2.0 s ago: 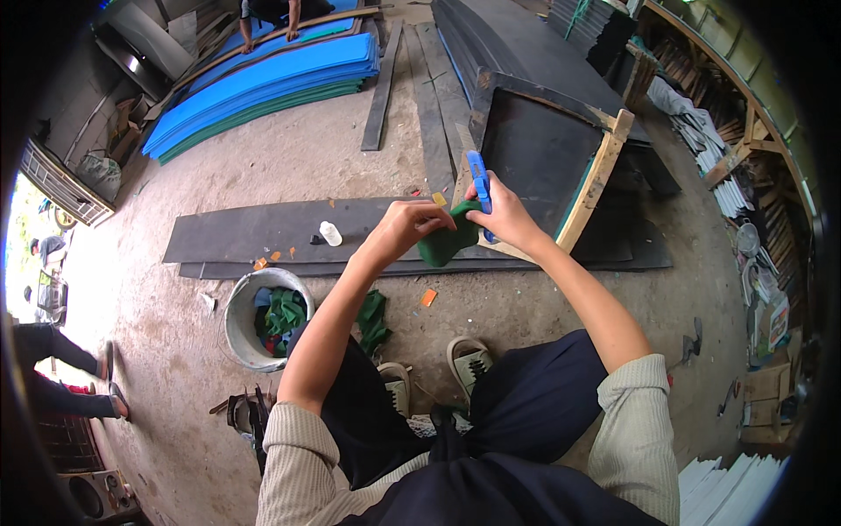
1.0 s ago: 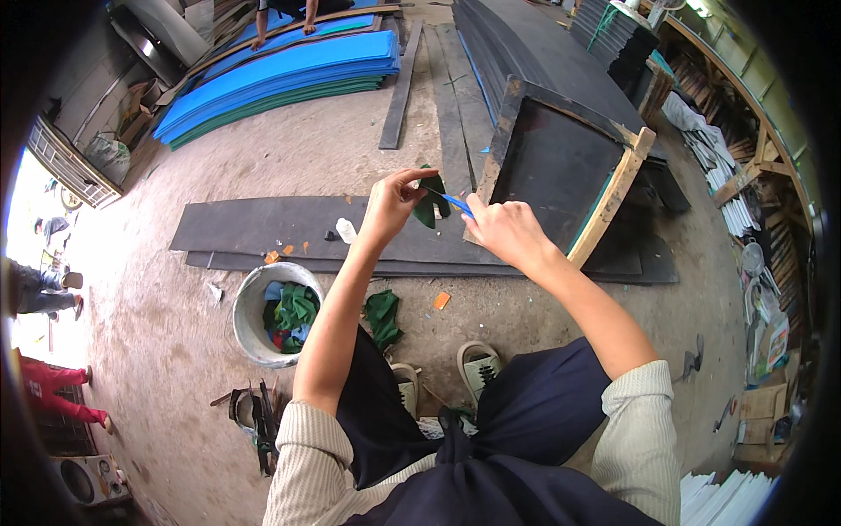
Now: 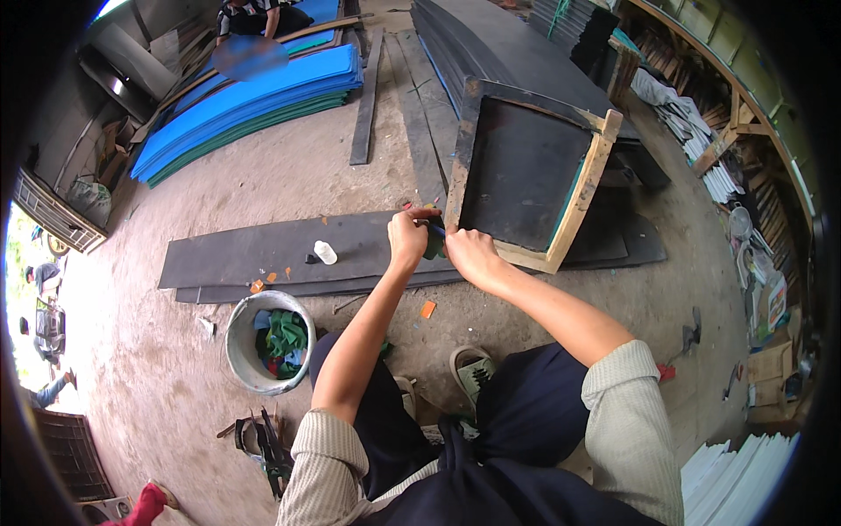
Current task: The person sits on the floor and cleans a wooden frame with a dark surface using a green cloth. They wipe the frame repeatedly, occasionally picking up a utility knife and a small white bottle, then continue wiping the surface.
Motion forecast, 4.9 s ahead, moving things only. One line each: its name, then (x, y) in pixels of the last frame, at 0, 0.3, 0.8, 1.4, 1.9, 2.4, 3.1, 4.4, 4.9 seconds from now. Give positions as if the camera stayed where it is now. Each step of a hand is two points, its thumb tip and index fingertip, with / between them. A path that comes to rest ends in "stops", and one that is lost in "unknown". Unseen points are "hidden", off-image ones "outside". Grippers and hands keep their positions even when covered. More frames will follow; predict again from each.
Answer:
green wiping cloth: (432, 241) (442, 233) (420, 233) (402, 238) (397, 205) (348, 207) (355, 213) (387, 250) (364, 243)
blue utility knife: (439, 230) (454, 243) (442, 239) (415, 186) (426, 162) (388, 187) (374, 224) (423, 263) (416, 238)
left hand: (417, 228)/(430, 209) (423, 230)/(434, 212) (407, 226)/(414, 209) (379, 215)/(392, 201) (387, 216)/(378, 193) (350, 220)/(354, 182) (354, 231)/(357, 189) (383, 268)/(394, 245) (372, 267)/(376, 235)
right hand: (450, 244)/(456, 241) (459, 254)/(465, 251) (452, 251)/(460, 247) (400, 215)/(412, 199) (394, 183)/(413, 174) (390, 198)/(409, 194) (392, 229)/(397, 226) (438, 265)/(441, 262) (416, 244)/(428, 248)

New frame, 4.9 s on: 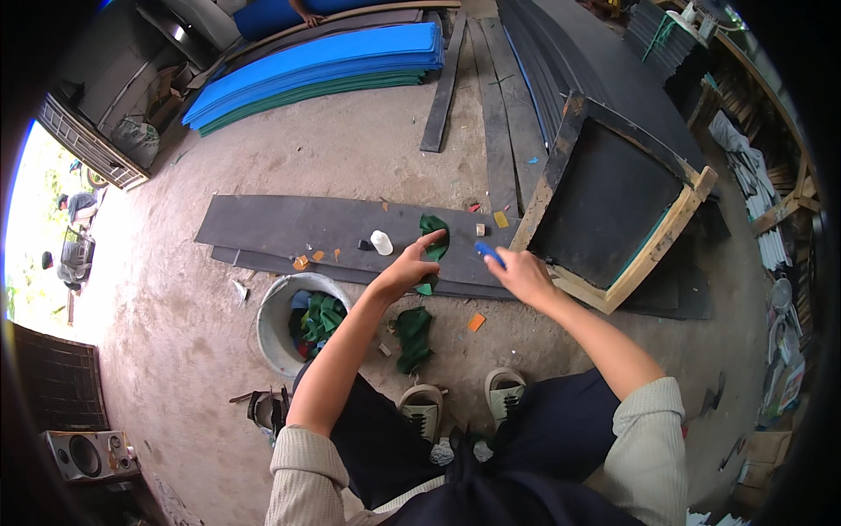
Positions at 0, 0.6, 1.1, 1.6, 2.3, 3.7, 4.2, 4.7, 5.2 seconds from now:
green wiping cloth: (432, 247) (480, 247) (482, 231) (480, 228) (432, 227) (434, 255) (434, 242) (449, 230) (516, 226)
blue utility knife: (489, 252) (521, 205) (514, 203) (516, 194) (495, 210) (463, 243) (467, 253) stops
small white bottle: (381, 242) (381, 242) (381, 242) (381, 242) (381, 242) (381, 242) (381, 242) (396, 247) (492, 238)
left hand: (437, 275)/(447, 239) (448, 253)/(468, 243) (467, 234)/(464, 230) (470, 238)/(465, 232) (443, 223)/(450, 193) (433, 252)/(436, 222) (414, 254)/(409, 234) (400, 253)/(388, 238) (492, 255)/(484, 219)
right hand: (488, 260)/(499, 266) (492, 217)/(507, 211) (490, 214)/(513, 209) (483, 211)/(496, 207) (497, 225)/(515, 222) (464, 249)/(475, 238) (436, 249)/(436, 246) (457, 225)/(462, 220) (525, 222)/(524, 214)

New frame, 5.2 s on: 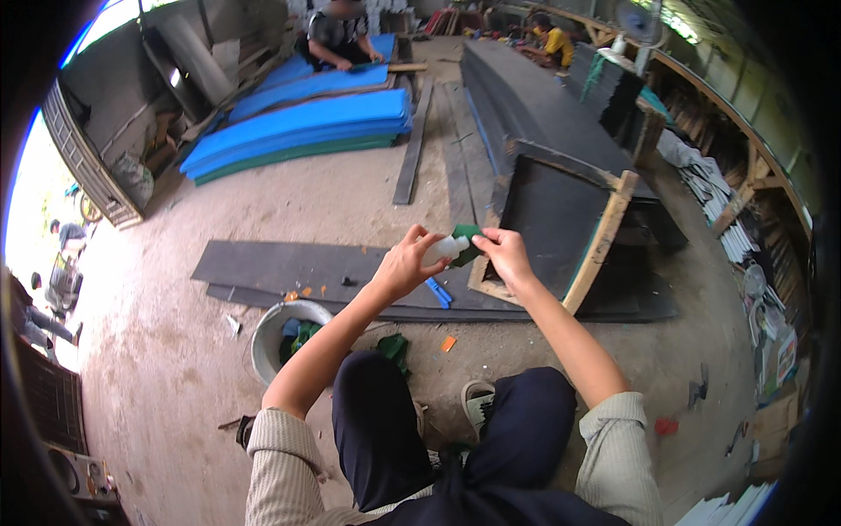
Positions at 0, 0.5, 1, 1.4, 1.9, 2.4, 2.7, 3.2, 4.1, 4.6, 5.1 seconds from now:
green wiping cloth: (467, 243) (494, 260) (494, 270) (487, 279) (524, 277) (562, 215) (552, 205) (539, 207) (539, 203) (536, 227) (537, 197)
small white bottle: (445, 249) (486, 256) (472, 272) (482, 270) (455, 271) (459, 261) stops
left hand: (447, 262)/(440, 238) (486, 271)/(477, 253) (473, 285)/(469, 271) (478, 285)/(482, 268) (460, 282)/(455, 268) (469, 237)/(464, 222) (488, 217)/(484, 210) (493, 216)/(489, 209) (489, 219)/(486, 214) stops
right hand: (472, 238)/(472, 235) (500, 256)/(496, 255) (501, 268)/(495, 267) (498, 279)/(491, 278) (537, 272)/(535, 271) (545, 223)/(550, 205) (529, 234)/(534, 204) (525, 233)/(522, 199) (516, 240)/(517, 215) (525, 248)/(519, 226) (520, 233)/(520, 209)

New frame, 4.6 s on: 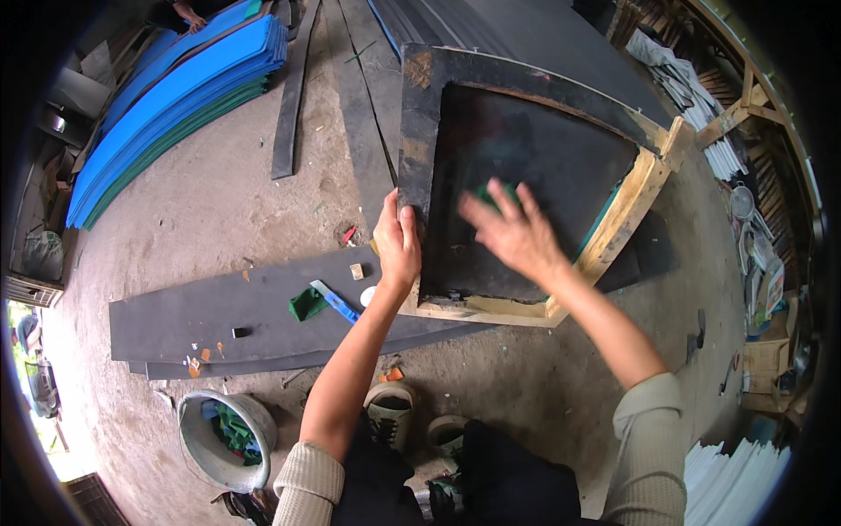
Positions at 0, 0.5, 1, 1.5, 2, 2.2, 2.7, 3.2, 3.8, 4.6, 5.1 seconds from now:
green wiping cloth: (494, 196) (491, 143) (491, 157) (511, 167) (507, 166) (506, 166) (502, 165) hidden hidden hidden hidden
left hand: (404, 205)/(400, 191) (401, 204)/(396, 187) (424, 206)/(402, 196) (426, 216)/(405, 200) (426, 217)/(394, 202) (426, 219)/(380, 200) (419, 216)/(387, 199) (403, 225)/(377, 203) (410, 225)/(388, 206) (403, 215)/(390, 200) (406, 222)/(390, 203)
right hand: (479, 233)/(463, 203) (468, 212)/(461, 170) (484, 213)/(497, 166) (473, 233)/(502, 184) (476, 263)/(468, 221) (483, 232)/(468, 185) (471, 239)/(481, 187) (495, 261)/(488, 217) (462, 294)/(443, 254) (476, 286)/(450, 267) (470, 253)/(462, 248)

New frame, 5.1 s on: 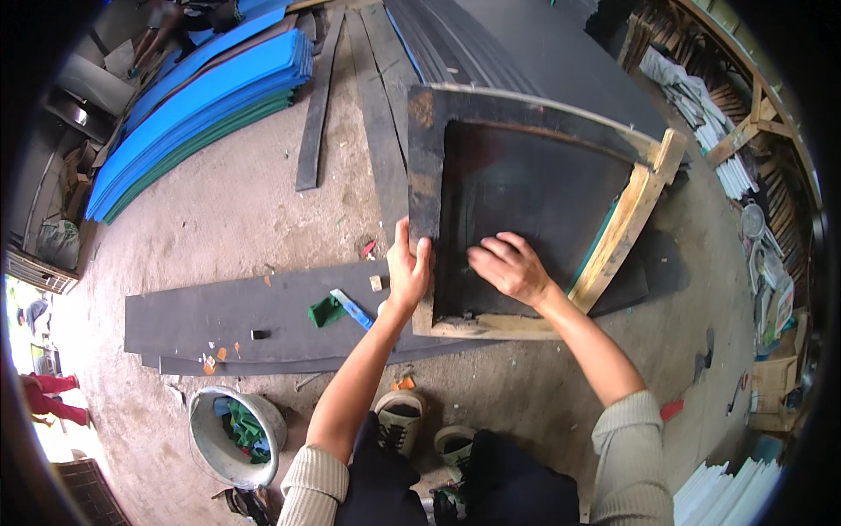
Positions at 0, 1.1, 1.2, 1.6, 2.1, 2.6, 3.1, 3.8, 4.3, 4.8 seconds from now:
green wiping cloth: hidden (379, 349) (395, 343) (431, 335) (381, 332) (389, 360) (407, 325) (501, 267) (504, 241) hidden
small white bottle: (384, 309) (384, 309) (384, 309) (387, 310) (317, 369) (339, 421) (366, 361) (372, 306) stops
left hand: (428, 235)/(414, 217) (357, 345)/(352, 333) (358, 341)/(352, 325) (401, 322)/(394, 294) (337, 371)/(322, 335) (345, 405)/(322, 377) (371, 358)/(356, 329) (384, 313)/(373, 290) (427, 278)/(409, 255) (425, 265)/(419, 255)
right hand: (487, 268)/(479, 262) (375, 336)/(376, 330) (390, 334)/(393, 331) (438, 321)/(437, 317) (387, 330)/(372, 305) (389, 356)/(376, 320) (409, 318)/(400, 295) (513, 259)/(511, 251) (496, 255)/(495, 241) (474, 287)/(471, 287)

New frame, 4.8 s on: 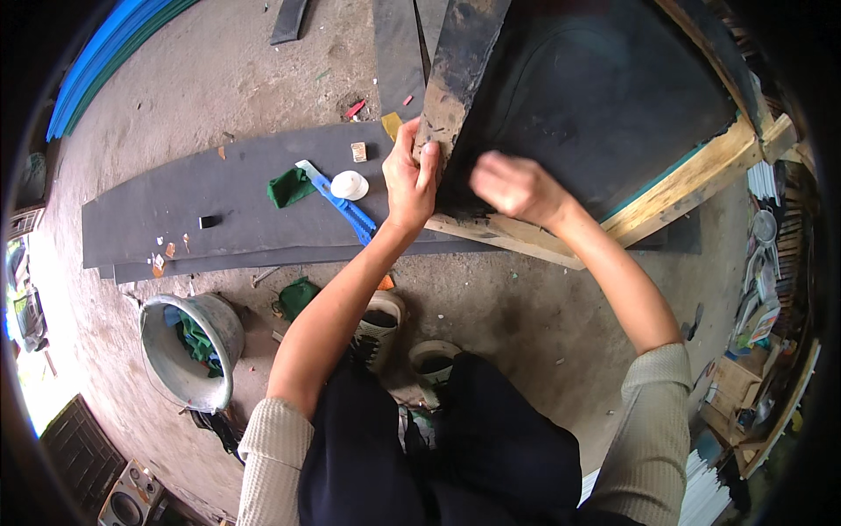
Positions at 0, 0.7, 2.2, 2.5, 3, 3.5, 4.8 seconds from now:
right hand: (490, 177)/(488, 177) (491, 173)/(485, 172) (542, 87)/(545, 81) (490, 161)/(490, 160) (507, 170)/(504, 166) (515, 176)/(514, 176) (540, 205)/(536, 197)

